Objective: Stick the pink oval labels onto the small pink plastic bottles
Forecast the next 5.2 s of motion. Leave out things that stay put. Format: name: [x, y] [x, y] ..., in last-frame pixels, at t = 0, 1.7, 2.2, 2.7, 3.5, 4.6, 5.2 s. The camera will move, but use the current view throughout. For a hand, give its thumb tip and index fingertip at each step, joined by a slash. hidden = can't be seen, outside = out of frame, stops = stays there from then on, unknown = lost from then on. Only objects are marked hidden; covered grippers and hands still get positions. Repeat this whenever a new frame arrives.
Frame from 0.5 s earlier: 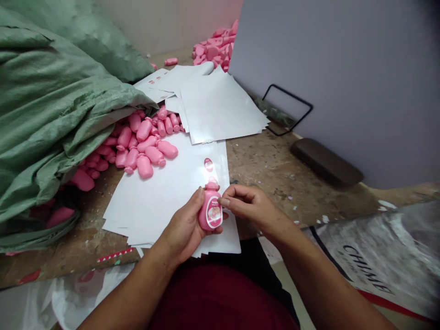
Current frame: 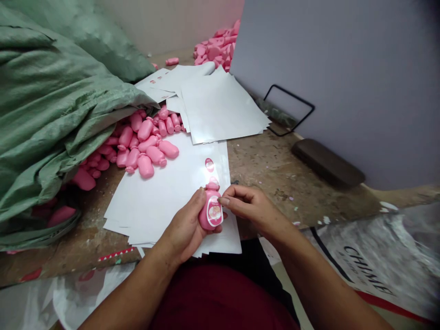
small pink plastic bottle: [210, 208] [202, 205] [160, 225] hidden hidden hidden hidden
pink oval label: [214, 212] [204, 206] [160, 230] hidden hidden hidden hidden
small pink plastic bottle: [146, 167] [146, 167] [146, 167] [146, 167] [173, 178] [216, 201] [216, 201]
small black craft knife: hidden [223, 199] [229, 197] [214, 196] [230, 179] stops
left hand: [201, 187]/[217, 189] [194, 189]/[206, 190] [167, 244]/[167, 208] [79, 265]/[85, 266] [174, 185]/[175, 176] [198, 203]/[217, 195] [198, 204]/[218, 194]
right hand: [217, 199]/[226, 209] [225, 198]/[226, 207] [227, 199]/[228, 202] [213, 201]/[215, 201] [226, 180]/[223, 181] [224, 175]/[222, 178] [221, 177]/[219, 178]

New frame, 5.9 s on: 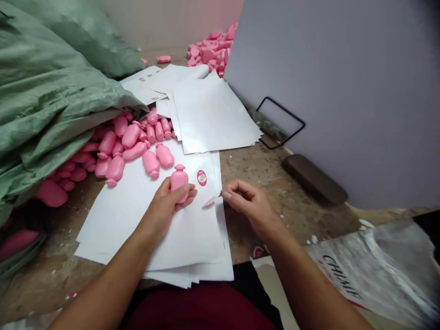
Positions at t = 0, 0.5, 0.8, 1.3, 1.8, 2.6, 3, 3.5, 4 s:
small pink plastic bottle: [179, 184] [176, 211] [174, 215] [185, 226] [185, 234] [186, 229] [192, 234] [108, 277] hidden
pink oval label: [210, 202] [196, 227] [194, 231] [195, 241] [189, 243] [189, 241] [194, 242] [101, 293] hidden
small black craft knife: [223, 193] [230, 210] [221, 228] hidden hidden [211, 230] [213, 224] [225, 209] [213, 208]
left hand: [191, 183]/[186, 182] [195, 225]/[182, 210] [193, 230]/[181, 215] [179, 214]/[190, 209] [164, 211]/[193, 211] [192, 226]/[194, 213] [212, 262]/[203, 223] [99, 299]/[116, 268] [70, 312]/[77, 309]
right hand: [220, 191]/[228, 199] [216, 211]/[215, 211] [201, 228]/[206, 233] [200, 235]/[202, 241] [196, 238]/[199, 243] [195, 232]/[199, 238] [194, 231]/[204, 216] [206, 215]/[215, 206] [203, 212]/[211, 207]

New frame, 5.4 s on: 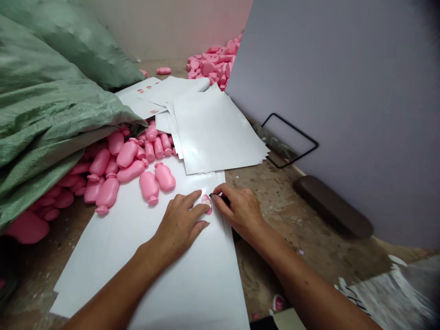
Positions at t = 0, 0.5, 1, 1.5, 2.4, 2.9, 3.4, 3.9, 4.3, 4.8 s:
small pink plastic bottle: [149, 187] [149, 187] [149, 187] [149, 187] [149, 187] [149, 187] [143, 181] [165, 209] [171, 260] [181, 286]
pink oval label: [207, 204] [207, 204] [207, 204] [207, 204] [207, 204] [207, 204] [233, 226] [220, 274] [195, 327] [188, 325]
left hand: [202, 219]/[207, 211] [202, 219]/[204, 194] [202, 219]/[202, 191] [202, 220]/[202, 191] [201, 221]/[199, 186] [198, 223]/[200, 191] [166, 197]/[165, 183] [168, 222]/[161, 201] [184, 276]/[171, 245] [159, 268]/[187, 258]
right hand: [215, 195]/[214, 197] [215, 195]/[214, 197] [217, 197]/[214, 197] [208, 198]/[211, 200] [227, 193]/[233, 203] [208, 198]/[213, 200] [244, 222]/[247, 225] [231, 270]/[233, 264] [201, 321]/[210, 304] [192, 318]/[204, 310]

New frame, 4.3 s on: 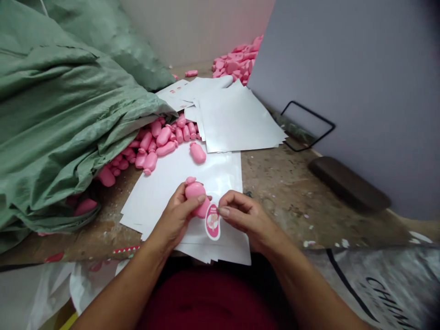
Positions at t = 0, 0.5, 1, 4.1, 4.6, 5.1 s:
small pink plastic bottle: [197, 198] [203, 214] [205, 214] hidden hidden hidden
small black craft knife: hidden hidden hidden [144, 292] [141, 321] hidden
white plastic bag: [100, 284] [100, 284] [100, 284] outside outside outside
left hand: [207, 195]/[198, 186] [192, 191]/[208, 195] [192, 190]/[211, 196] outside [107, 262]/[104, 259] outside/[12, 280]
right hand: [217, 209]/[223, 214] [211, 211]/[219, 217] [209, 210]/[217, 217] [145, 300]/[146, 297] [141, 326]/outside [99, 303]/[91, 318]

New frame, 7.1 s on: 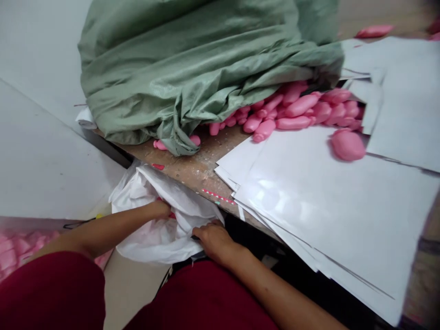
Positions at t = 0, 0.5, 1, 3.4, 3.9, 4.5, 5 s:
small black craft knife: hidden [218, 245] outside outside outside outside outside
white plastic bag: [162, 220] [165, 214] [198, 194] stops
white label backing sheet: [333, 202] [333, 202] [333, 202] outside outside stops
white sheet with six pink labels: hidden hidden hidden [342, 197] [326, 198] [363, 200] [365, 188]
small pink plastic bottle: [264, 130] [264, 130] [264, 130] [264, 130] [264, 130] [264, 130] [255, 146]
right hand: [200, 241]/[194, 239] [212, 253]/[198, 244] [435, 230]/[414, 232] outside outside outside/[428, 240] [424, 264]/[414, 244]

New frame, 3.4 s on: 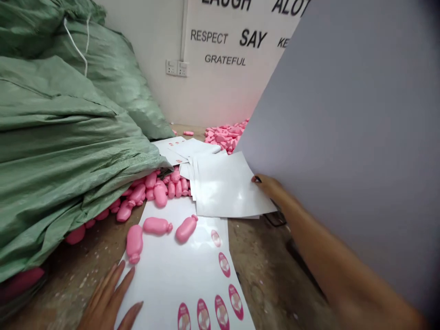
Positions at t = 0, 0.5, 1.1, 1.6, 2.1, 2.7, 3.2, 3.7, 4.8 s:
small black craft knife: [257, 180] [264, 285] outside outside outside [189, 312] stops
white sheet with six pink labels: [189, 270] [180, 279] [184, 287] [180, 278] stops
small pink plastic bottle: [134, 244] [134, 244] [134, 244] [132, 241] [145, 288] [147, 298] [150, 293] [151, 293] [156, 319]
pink oval label: [184, 317] [184, 317] [184, 317] [184, 317] [184, 317] [184, 317] [184, 317] [184, 317] outside
left hand: [131, 300]/[134, 269] [130, 293]/[130, 259] [141, 316]/[143, 278] [135, 245]/[140, 230] [150, 291]/[144, 265] [153, 279]/[151, 266] [158, 288]/[154, 263] [160, 285]/[156, 265] [153, 286]/[167, 275]
right hand: [249, 176]/[251, 174] [244, 277]/[239, 261] [231, 321]/[222, 292] outside/[219, 301] outside [183, 316]/[179, 319] [183, 311]/[180, 308] [180, 306]/[180, 308] [172, 318]/[176, 324]

